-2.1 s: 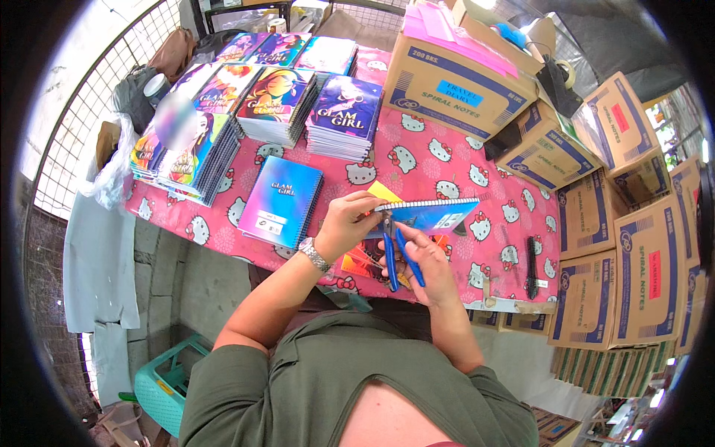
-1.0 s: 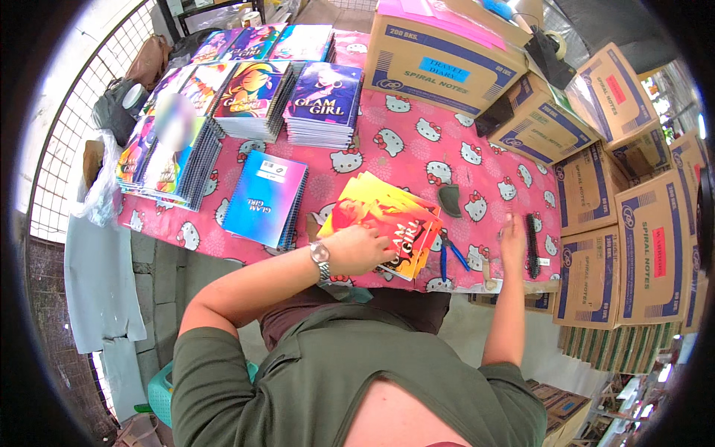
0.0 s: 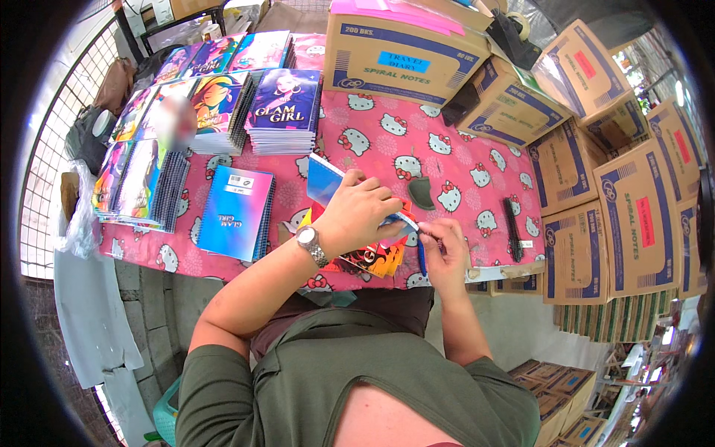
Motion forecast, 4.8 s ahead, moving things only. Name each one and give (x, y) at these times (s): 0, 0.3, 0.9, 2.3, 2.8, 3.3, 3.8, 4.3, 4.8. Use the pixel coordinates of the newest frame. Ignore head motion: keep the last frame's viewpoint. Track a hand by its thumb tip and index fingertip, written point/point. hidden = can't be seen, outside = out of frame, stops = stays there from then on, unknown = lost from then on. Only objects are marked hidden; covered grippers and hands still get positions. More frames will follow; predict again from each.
dark green rubber pad: (421, 193) (421, 193) (414, 191) (419, 224) (400, 203) (407, 198) (381, 181) (392, 172) (426, 194)
Glam Girl notebook with blue back: (355, 201) (356, 202) (346, 206) (338, 222) (342, 223) (348, 222) (350, 224) (354, 221) (325, 202)
black spiral binding coil: (445, 246) (443, 247) hidden (436, 259) (430, 248) (414, 225) (410, 217) (409, 203) (373, 167)
left hand: (397, 227)/(390, 211) (403, 230)/(414, 219) (395, 245)/(399, 232) (374, 224)/(374, 203) (381, 224)/(381, 197) (349, 191)/(356, 170) (359, 193)/(361, 173) (358, 186)/(357, 164) (346, 189)/(340, 181)
right hand: (422, 235)/(422, 221) (428, 233)/(431, 215) (409, 193)/(429, 185) (419, 221)/(402, 210) (412, 213)/(397, 203) (406, 198)/(385, 186) (393, 186)/(381, 177) (387, 173)/(395, 170) (427, 264)/(444, 245)

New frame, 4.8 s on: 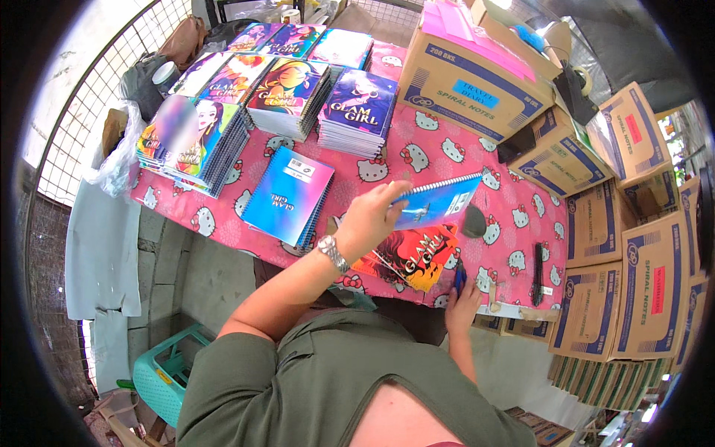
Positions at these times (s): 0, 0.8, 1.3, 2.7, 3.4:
blue-handled cutting pliers: (459, 277) (420, 240) (404, 237) (402, 244) (467, 273)
Glam Girl notebook with blue back: (433, 205) (432, 208) (436, 211) (431, 196) (293, 196)
black spiral binding coil: (438, 186) (440, 188) (439, 198) (433, 189) (319, 207)
left hand: (409, 199)/(404, 191) (398, 196)/(392, 186) (391, 207)/(390, 202) (383, 213)/(386, 201) (306, 177)/(310, 156)
right hand: (454, 288)/(473, 274) (407, 270)/(427, 229) (400, 263)/(420, 222) (397, 275)/(403, 235) (497, 267)/(510, 256)

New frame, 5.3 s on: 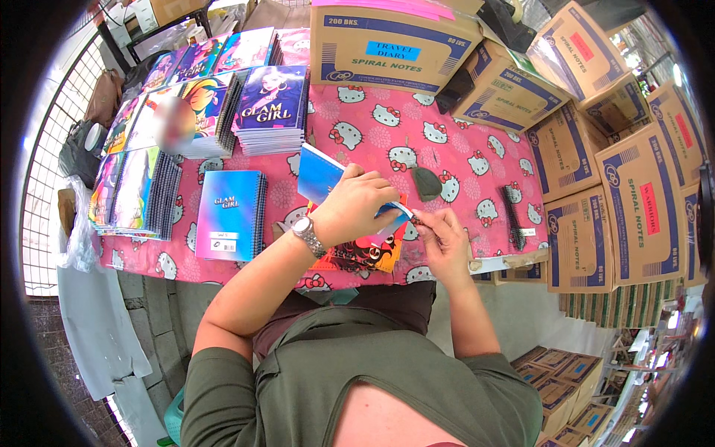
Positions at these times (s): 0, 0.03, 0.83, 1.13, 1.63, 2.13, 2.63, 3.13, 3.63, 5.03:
dark green rubber pad: (427, 183) (427, 183) (427, 183) (425, 184) (425, 245) (418, 240) (430, 231) (399, 212) (398, 204) (363, 177)
Glam Girl notebook with blue back: (349, 196) (349, 195) (352, 189) (357, 183) (352, 202) (350, 207) (355, 205) (359, 212) (364, 222) (365, 219)
black spiral binding coil: (438, 238) (439, 238) (433, 240) (432, 252) (431, 274) (429, 298) (415, 278) (420, 270) (396, 247) (385, 218)
left hand: (393, 214)/(393, 202) (393, 213)/(394, 201) (393, 216)/(407, 209) (376, 220)/(382, 201) (375, 241)/(376, 221) (383, 246)/(386, 226) (358, 213)/(362, 189) (361, 215)/(364, 194) (340, 196)/(343, 178) (345, 195)/(340, 175)
right hand: (420, 228)/(416, 210) (420, 230)/(417, 210) (416, 226)/(419, 215) (426, 199)/(421, 182) (437, 261)/(407, 226) (442, 248)/(401, 232) (469, 234)/(419, 217) (403, 227)/(390, 206) (416, 214)/(381, 200) (370, 187)/(361, 175)

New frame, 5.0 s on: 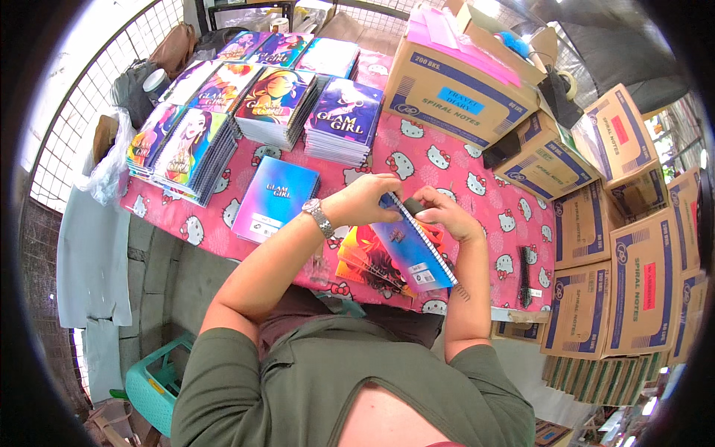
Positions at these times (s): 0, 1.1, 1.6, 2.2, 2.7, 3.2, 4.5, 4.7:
blue-handled cutting pliers: hidden (392, 257) (390, 269) (454, 281) stops
dark green rubber pad: (414, 207) (457, 224) stops
Glam Girl notebook with blue back: (412, 242) (419, 228) (420, 229) (273, 201) stops
Glam Girl notebook with blue back: (374, 253) (374, 253) (374, 253) (374, 253) (374, 253) (412, 240) (411, 224) (410, 224)
black spiral binding coil: (430, 246) (427, 213) (425, 217) (303, 212) (311, 209) stops
left hand: (396, 217)/(397, 199) (382, 231)/(380, 218) (378, 232)/(382, 222) (237, 215)/(230, 203) (331, 238)/(336, 226) (396, 258)/(406, 250) (427, 265)/(436, 254) (432, 263)/(436, 255)
right hand: (418, 217)/(409, 205) (389, 278)/(407, 244) (397, 272)/(384, 254) (507, 263)/(515, 261) (524, 266)/(529, 259) (482, 243)/(493, 238) (444, 273)/(449, 258) (446, 274)/(450, 261)

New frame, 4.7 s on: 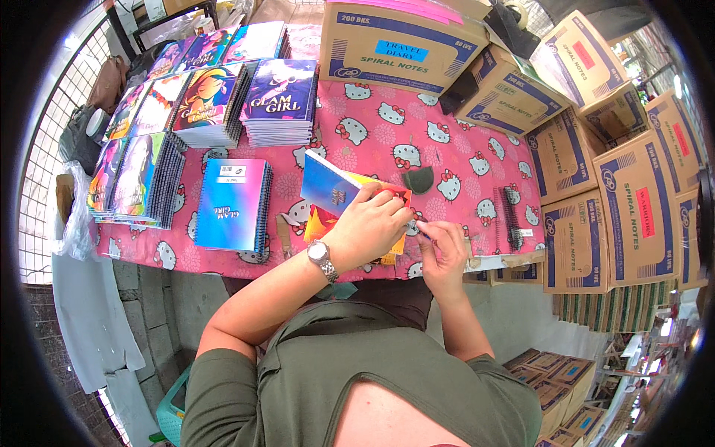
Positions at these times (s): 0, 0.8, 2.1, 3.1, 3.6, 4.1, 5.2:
dark green rubber pad: (418, 179) (418, 179) (417, 225) (396, 207) (385, 194) (381, 185) (429, 172)
Glam Girl notebook with blue back: (349, 198) (347, 198) (348, 202) (358, 211) (362, 218) (371, 216) (369, 203)
black spiral binding coil: (444, 237) (439, 240) (426, 257) (422, 252) (403, 237) (400, 228) (376, 182)
left hand: (402, 228)/(405, 218) (396, 229)/(405, 215) (371, 224)/(364, 200) (361, 214)/(358, 191) (330, 195)/(331, 176) (351, 200)/(352, 180) (342, 181)/(337, 169)
right hand: (420, 236)/(420, 222) (422, 236)/(419, 226) (429, 233)/(397, 219) (401, 217)/(381, 201) (382, 202)/(364, 187) (406, 186)/(371, 175) (423, 177)/(437, 167)

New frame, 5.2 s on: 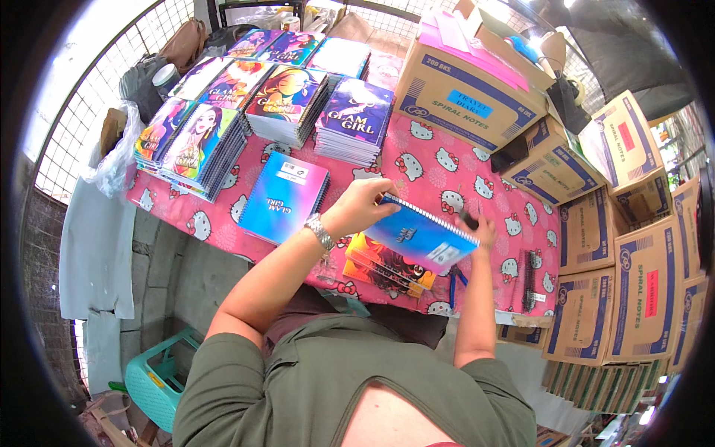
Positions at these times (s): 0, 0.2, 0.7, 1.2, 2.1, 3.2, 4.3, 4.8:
blue-handled cutting pliers: (456, 279) (458, 273) (418, 243) (437, 276) (473, 285) stops
Glam Girl notebook with blue back: (420, 235) (422, 213) (423, 213) (399, 213) (297, 201) stops
Glam Girl notebook with blue back: (390, 251) (390, 251) (390, 251) (390, 251) (400, 241) (407, 220) stops
black spiral binding coil: (431, 218) (427, 197) (425, 200) (405, 204) (323, 212) stops
black spiral binding coil: hidden hidden hidden hidden hidden (476, 265) (467, 276) (459, 320)
left hand: (397, 209)/(395, 197) (394, 212)/(389, 207) (388, 216)/(386, 208) (362, 198)/(367, 185) (395, 283)/(405, 276) (443, 249)/(444, 234) (444, 253)/(455, 242) (435, 261)/(442, 254)
right hand: (461, 225)/(476, 219) (455, 276)/(478, 261) (394, 265)/(412, 232) (420, 282)/(425, 258) (523, 267)/(528, 259) (467, 256)/(469, 244) (456, 264)/(461, 249) (468, 239)/(464, 231)

